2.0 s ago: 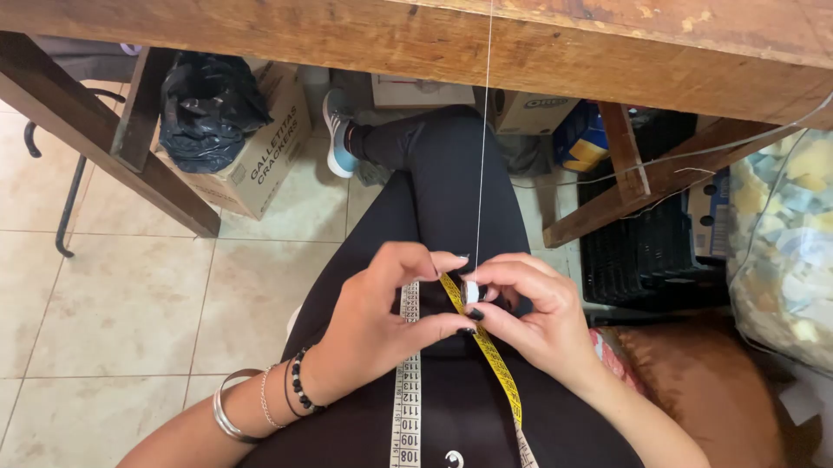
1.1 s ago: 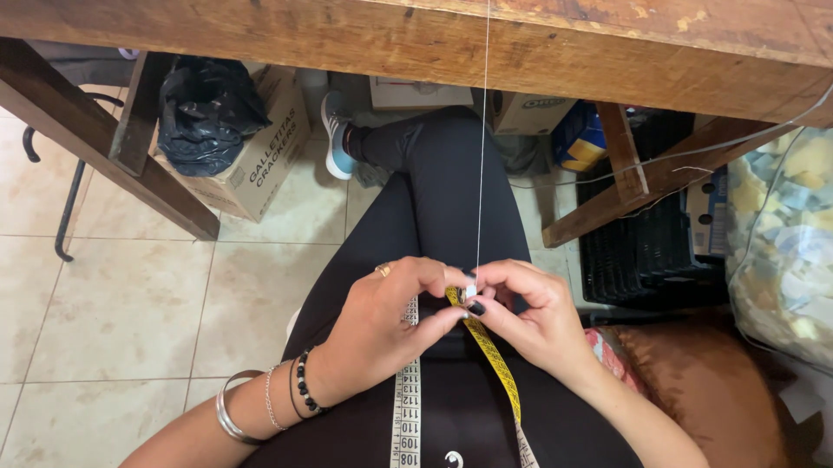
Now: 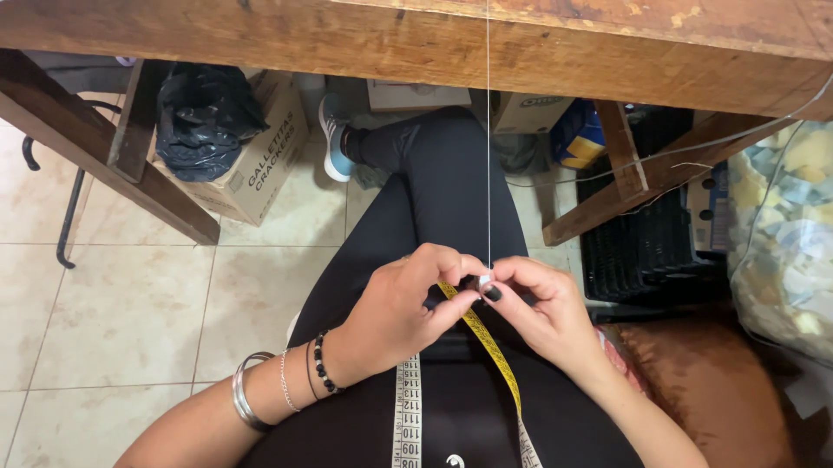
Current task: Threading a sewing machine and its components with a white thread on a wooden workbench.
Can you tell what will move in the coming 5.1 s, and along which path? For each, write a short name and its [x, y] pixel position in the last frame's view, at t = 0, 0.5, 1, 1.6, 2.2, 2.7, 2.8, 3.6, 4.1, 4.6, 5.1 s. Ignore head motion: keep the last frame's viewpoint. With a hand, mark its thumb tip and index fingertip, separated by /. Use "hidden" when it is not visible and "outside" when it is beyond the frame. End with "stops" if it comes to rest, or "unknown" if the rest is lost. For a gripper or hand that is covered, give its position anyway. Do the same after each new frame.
small metal bobbin with white thread: [484, 282] [484, 301] [484, 305] [477, 284] [473, 260] [468, 237] [467, 230] [458, 197] [461, 174] [463, 150] [464, 131]
left hand: [475, 295]/[457, 282] [465, 324]/[426, 273] [476, 321]/[449, 297] [473, 301]/[437, 270] [467, 275]/[440, 261] [468, 244]/[434, 220] [466, 242]/[429, 218] [457, 204]/[424, 173] [469, 197]/[425, 157] [469, 161]/[428, 129] [469, 145]/[422, 108]
right hand: [484, 288]/[481, 288] [480, 312]/[481, 289] [493, 331]/[500, 288] [476, 298]/[478, 277] [477, 263]/[470, 260] [469, 250]/[470, 224] [470, 245]/[475, 213] [460, 212]/[463, 187] [462, 183]/[459, 174] [474, 158]/[468, 136] [458, 143]/[460, 123]

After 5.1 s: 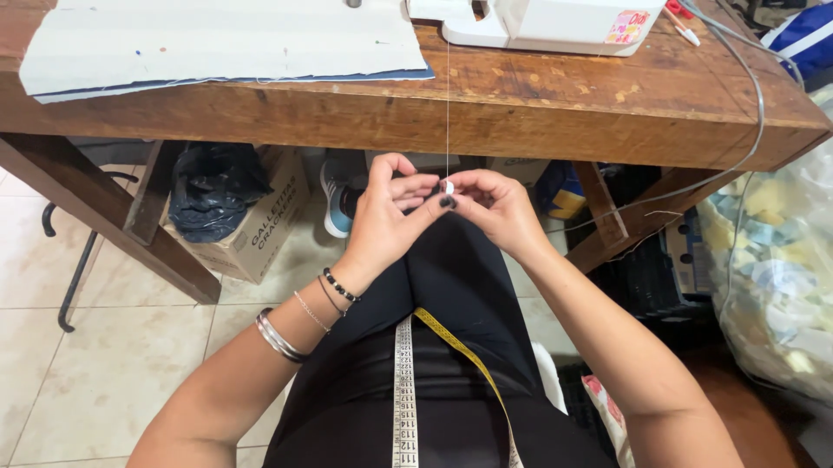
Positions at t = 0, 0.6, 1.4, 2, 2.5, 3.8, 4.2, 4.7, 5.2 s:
small metal bobbin with white thread: [448, 189] [451, 272] [445, 335] [436, 305] [440, 282] [442, 240] [445, 227] [441, 208] [439, 196]
left hand: [452, 200]/[411, 171] [453, 281]/[423, 244] [439, 353]/[412, 322] [434, 323]/[401, 289] [436, 299]/[404, 264] [442, 245]/[418, 215] [444, 239]/[419, 212] [442, 213]/[416, 191] [440, 209]/[416, 183]
right hand: [444, 199]/[445, 182] [454, 287]/[452, 262] [451, 345]/[444, 331] [443, 328]/[442, 284] [439, 291]/[440, 277] [443, 252]/[444, 229] [453, 219]/[441, 237] [443, 222]/[443, 200] [451, 187]/[438, 208]

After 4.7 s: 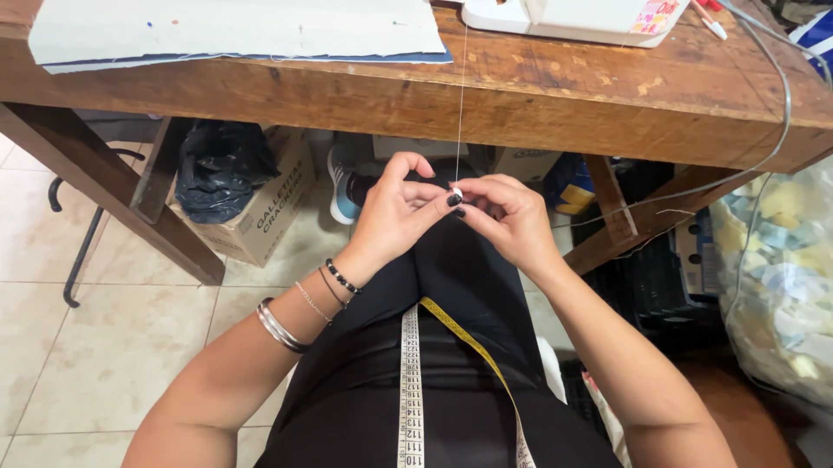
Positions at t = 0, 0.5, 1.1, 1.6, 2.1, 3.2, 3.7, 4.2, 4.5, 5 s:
small metal bobbin with white thread: [456, 194] [454, 181] [455, 161] [461, 148] [450, 139] [446, 204] [439, 211] [439, 209] [437, 196] [441, 195]
left hand: [457, 198]/[431, 176] [455, 195]/[432, 166] [456, 168]/[433, 138] [461, 161]/[437, 132] [434, 136]/[433, 137] [444, 209]/[445, 190] [440, 219]/[441, 202] [437, 208]/[438, 207] [435, 207]/[432, 193] [439, 200]/[441, 182]
right hand: [457, 208]/[458, 186] [467, 173]/[452, 193] [455, 173]/[458, 149] [466, 142]/[457, 158] [461, 166]/[453, 171] [468, 177]/[431, 191] [457, 213]/[438, 205] [436, 217]/[438, 198] [435, 200]/[436, 190] [443, 187]/[445, 204]

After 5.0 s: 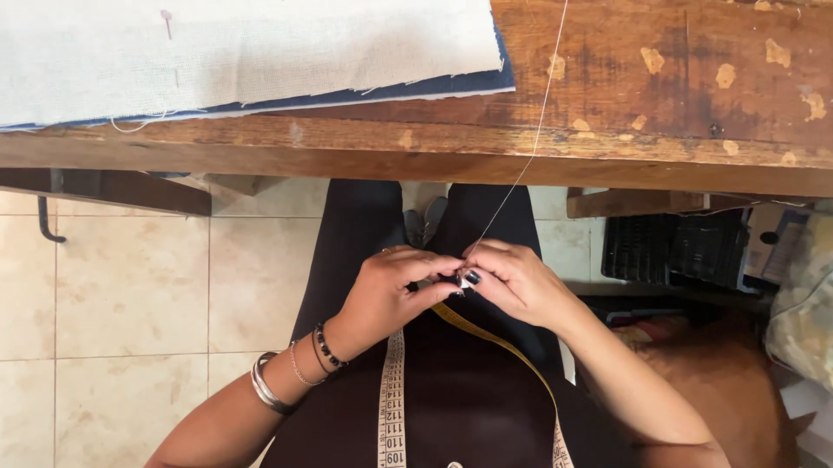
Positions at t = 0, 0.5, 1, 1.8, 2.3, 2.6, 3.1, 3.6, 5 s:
small metal bobbin with white thread: [465, 278] [461, 284] [475, 277] [484, 284] [490, 294] [497, 287] [498, 278] [491, 276] [438, 274]
left hand: [460, 288]/[466, 260] [463, 300]/[458, 277] [471, 299]/[457, 267] [486, 302]/[478, 273] [492, 324]/[473, 267] [507, 309]/[497, 281] [497, 280]/[499, 279] [493, 295]/[499, 250] [433, 275]/[432, 274]
right hand: [468, 268]/[469, 281] [469, 294]/[465, 261] [472, 292]/[474, 274] [486, 303]/[497, 259] [490, 294]/[498, 283] [497, 292]/[505, 274] [489, 288]/[503, 259] [485, 286]/[494, 275] [442, 275]/[436, 272]

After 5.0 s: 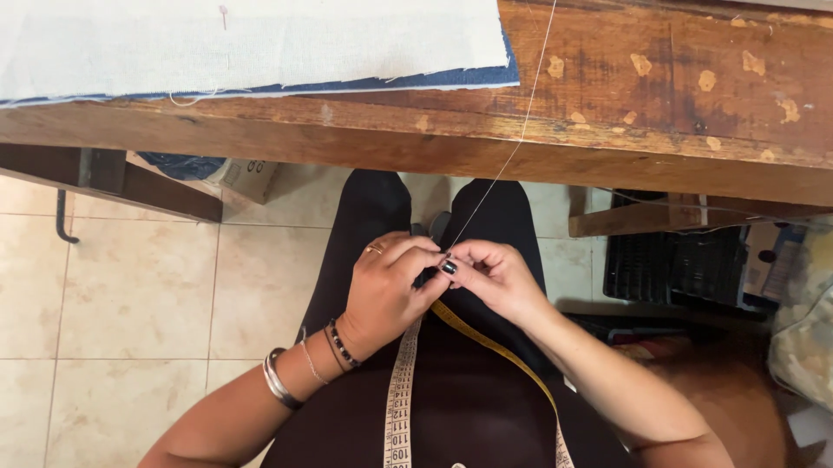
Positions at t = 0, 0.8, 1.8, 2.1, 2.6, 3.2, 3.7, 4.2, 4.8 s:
small metal bobbin with white thread: [445, 265] [436, 266] [472, 265] [475, 245] [456, 278] [453, 277] [461, 256] [470, 235] [463, 241]
left hand: [441, 264]/[440, 261] [437, 272]/[439, 251] [476, 273]/[481, 253] [467, 267]/[460, 227] [456, 287]/[454, 269] [456, 298]/[461, 268] [461, 270]/[460, 244] [473, 266]/[473, 208] [459, 226]/[458, 198]
right hand: [449, 267]/[443, 266] [438, 267]/[435, 263] [480, 248]/[470, 267] [474, 256]/[476, 231] [452, 290]/[456, 268] [453, 287]/[454, 276] [459, 279]/[466, 234] [468, 247]/[466, 230] [459, 254]/[462, 234]

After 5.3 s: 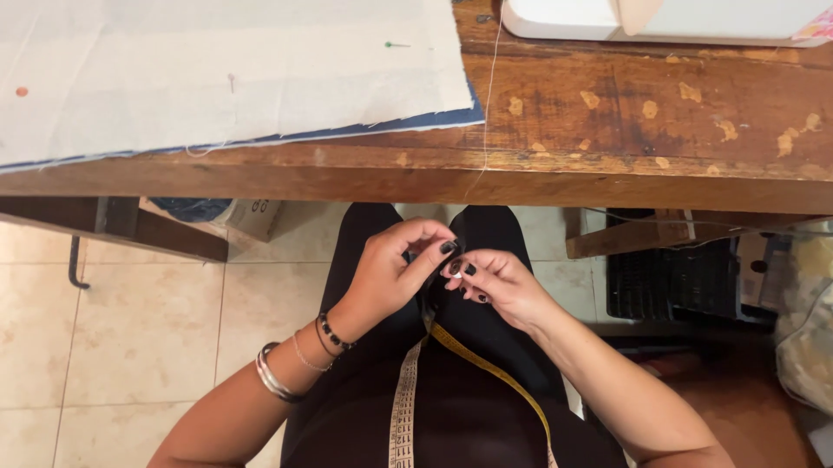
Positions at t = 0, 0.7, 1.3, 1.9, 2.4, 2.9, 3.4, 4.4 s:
small metal bobbin with white thread: [456, 266] [453, 268] [438, 283] [425, 283] [425, 278] [445, 269] [441, 284] [435, 287]
left hand: [449, 244]/[452, 234] [456, 257]/[461, 249] [440, 266]/[440, 248] [422, 293]/[421, 286] [428, 285]/[434, 261] [433, 284]/[429, 251] [445, 296]/[450, 274] [443, 305]/[441, 289]
right hand: [463, 266]/[451, 272] [459, 259]/[447, 278] [441, 272]/[433, 288] [422, 298]/[428, 277] [438, 269]/[435, 283] [441, 277]/[444, 254] [453, 296]/[452, 273] [435, 300]/[436, 287]

